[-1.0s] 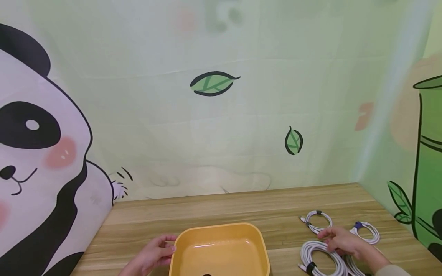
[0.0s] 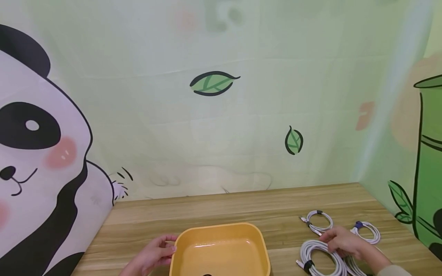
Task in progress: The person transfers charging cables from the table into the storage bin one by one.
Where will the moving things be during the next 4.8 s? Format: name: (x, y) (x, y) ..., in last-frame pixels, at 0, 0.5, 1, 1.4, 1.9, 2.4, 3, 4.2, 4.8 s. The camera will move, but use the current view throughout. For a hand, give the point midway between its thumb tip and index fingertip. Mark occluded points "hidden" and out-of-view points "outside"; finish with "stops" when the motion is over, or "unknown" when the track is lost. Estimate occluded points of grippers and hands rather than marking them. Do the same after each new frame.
large white coiled cable with black strap: (322, 260) (319, 256) (316, 253) (312, 246) (306, 241) (301, 237) (291, 235) (267, 237) (258, 240)
right hand: (314, 238) (312, 234) (309, 230) (305, 224) (301, 220) (297, 217) (288, 214) (263, 214) (254, 215)

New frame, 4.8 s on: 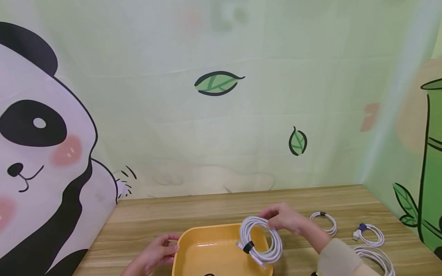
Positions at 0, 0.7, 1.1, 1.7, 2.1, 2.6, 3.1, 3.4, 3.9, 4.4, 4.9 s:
large white coiled cable with black strap: (261, 240) (251, 244) (248, 247) (243, 252) (240, 255) (238, 258) (237, 260) (237, 260) (236, 261) stops
right hand: (257, 216) (248, 220) (244, 223) (239, 227) (237, 230) (235, 233) (233, 235) (233, 236) (230, 237) (229, 238) (227, 235)

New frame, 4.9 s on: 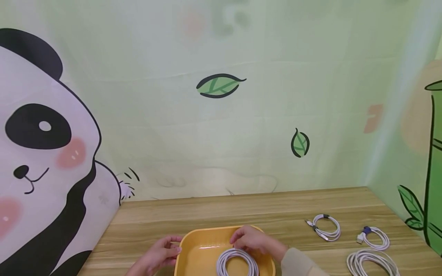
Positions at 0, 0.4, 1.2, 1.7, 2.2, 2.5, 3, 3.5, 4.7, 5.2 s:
right hand: (229, 237) (231, 233) (237, 222) (243, 215) (251, 210) (257, 209) (266, 208) (274, 208) (294, 208) (301, 208)

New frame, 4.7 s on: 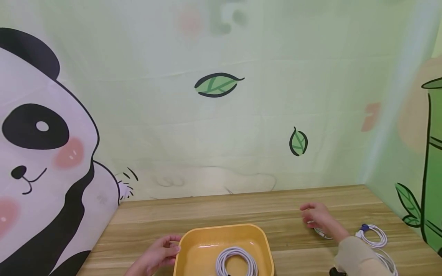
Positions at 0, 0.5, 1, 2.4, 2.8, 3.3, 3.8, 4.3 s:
right hand: (292, 207) (299, 207) (306, 208) (322, 208) (322, 211) (323, 213) (323, 216) (323, 217)

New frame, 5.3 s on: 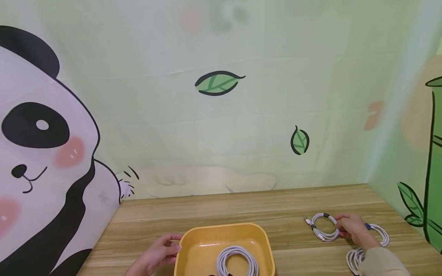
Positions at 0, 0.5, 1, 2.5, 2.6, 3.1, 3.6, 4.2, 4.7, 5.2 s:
small white coiled cable with two dark straps: (325, 227) (323, 224) (317, 221) (302, 213) (300, 213) (295, 214) (288, 216) (277, 223) (268, 228) (261, 231)
right hand: (324, 218) (323, 216) (318, 212) (301, 204) (300, 204) (293, 204) (286, 206) (275, 209) (267, 213) (260, 215)

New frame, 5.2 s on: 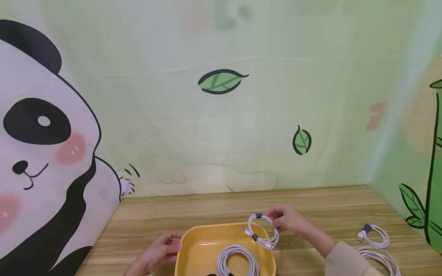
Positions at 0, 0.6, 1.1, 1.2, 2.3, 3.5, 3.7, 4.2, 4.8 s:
small white coiled cable with two dark straps: (262, 231) (254, 233) (248, 236) (246, 237) (230, 244) (217, 249) (215, 250) (212, 252) (209, 254)
right hand: (261, 214) (254, 217) (249, 219) (247, 219) (234, 226) (223, 234) (222, 235) (218, 237) (216, 238)

